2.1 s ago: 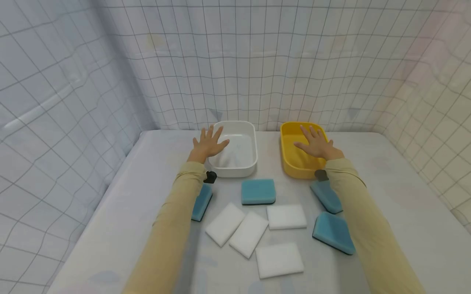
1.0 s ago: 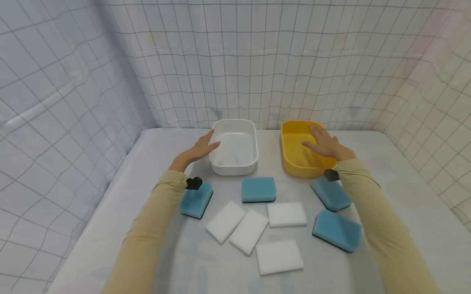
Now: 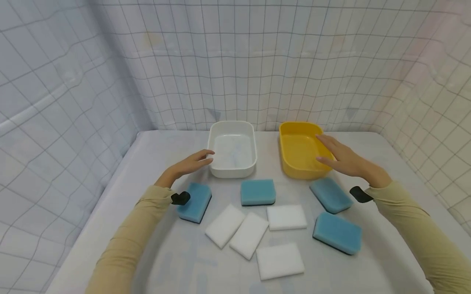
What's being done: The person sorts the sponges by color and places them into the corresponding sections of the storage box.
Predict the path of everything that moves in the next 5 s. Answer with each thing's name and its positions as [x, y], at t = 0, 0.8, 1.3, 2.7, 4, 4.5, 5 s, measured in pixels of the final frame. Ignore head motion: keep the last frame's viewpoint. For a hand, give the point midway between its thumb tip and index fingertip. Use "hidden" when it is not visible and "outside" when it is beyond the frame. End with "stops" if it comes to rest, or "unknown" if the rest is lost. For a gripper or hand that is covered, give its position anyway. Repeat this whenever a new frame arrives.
blue sponge: [337, 234] [337, 234] [337, 234] [338, 229] [314, 186] [302, 176] [291, 167]
right hand: [310, 147] [334, 186] [336, 209] [332, 231] [309, 186] [296, 175] [286, 167]

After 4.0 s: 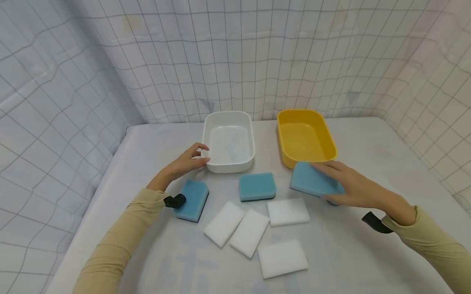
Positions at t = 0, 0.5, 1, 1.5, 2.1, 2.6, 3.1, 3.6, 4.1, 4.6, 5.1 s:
blue sponge: [316, 180] [302, 170] [290, 160] [278, 157] [266, 150] [257, 146] [249, 142] [238, 143] [232, 146] [230, 153] [230, 153]
right hand: [310, 180] [296, 169] [285, 161] [274, 156] [261, 150] [253, 146] [246, 143] [236, 144] [230, 147] [229, 148] [234, 146]

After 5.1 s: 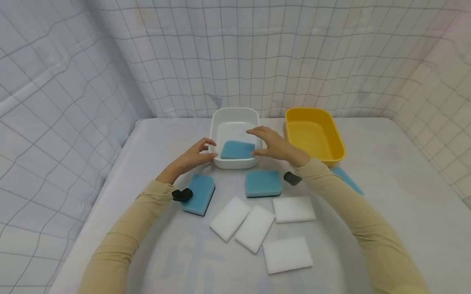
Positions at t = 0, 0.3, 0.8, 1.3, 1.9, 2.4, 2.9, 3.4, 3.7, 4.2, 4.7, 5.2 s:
blue sponge: [263, 183] [263, 183] [263, 183] [263, 183] [263, 183] [263, 183] [262, 183] [261, 181] [260, 176] [253, 156] [246, 136] [243, 128]
right hand: [242, 143] [245, 145] [249, 152] [253, 163] [256, 179] [258, 185] [256, 184] [255, 182] [255, 177] [248, 159] [242, 138] [239, 130]

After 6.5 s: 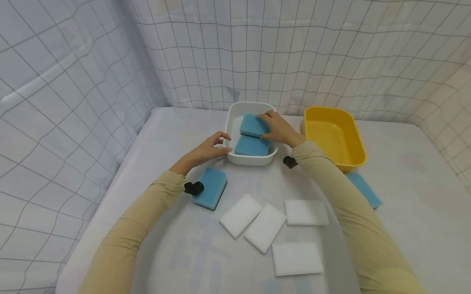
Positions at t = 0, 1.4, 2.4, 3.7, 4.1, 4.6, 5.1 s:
blue sponge: [364, 189] [364, 189] [364, 189] [364, 189] [369, 200] [366, 197] [365, 195]
right hand: [251, 127] [252, 131] [237, 145] [322, 186] [343, 189] [348, 192] [349, 192]

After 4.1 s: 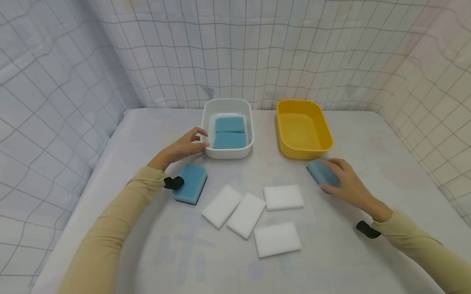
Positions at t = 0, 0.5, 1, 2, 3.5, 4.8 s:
blue sponge: [324, 172] [325, 173] [325, 172] [270, 145] [227, 134] [229, 137]
right hand: [313, 174] [318, 176] [319, 176] [264, 150] [224, 134] [239, 133]

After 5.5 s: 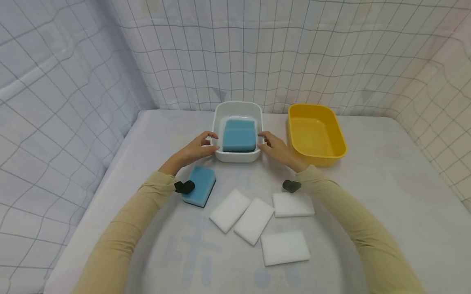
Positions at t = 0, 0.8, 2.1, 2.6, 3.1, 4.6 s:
blue sponge: [199, 186] [199, 186] [201, 184] [198, 179] [204, 147] [228, 115]
left hand: [211, 143] [194, 148] [192, 191] [187, 184] [193, 151] [219, 118]

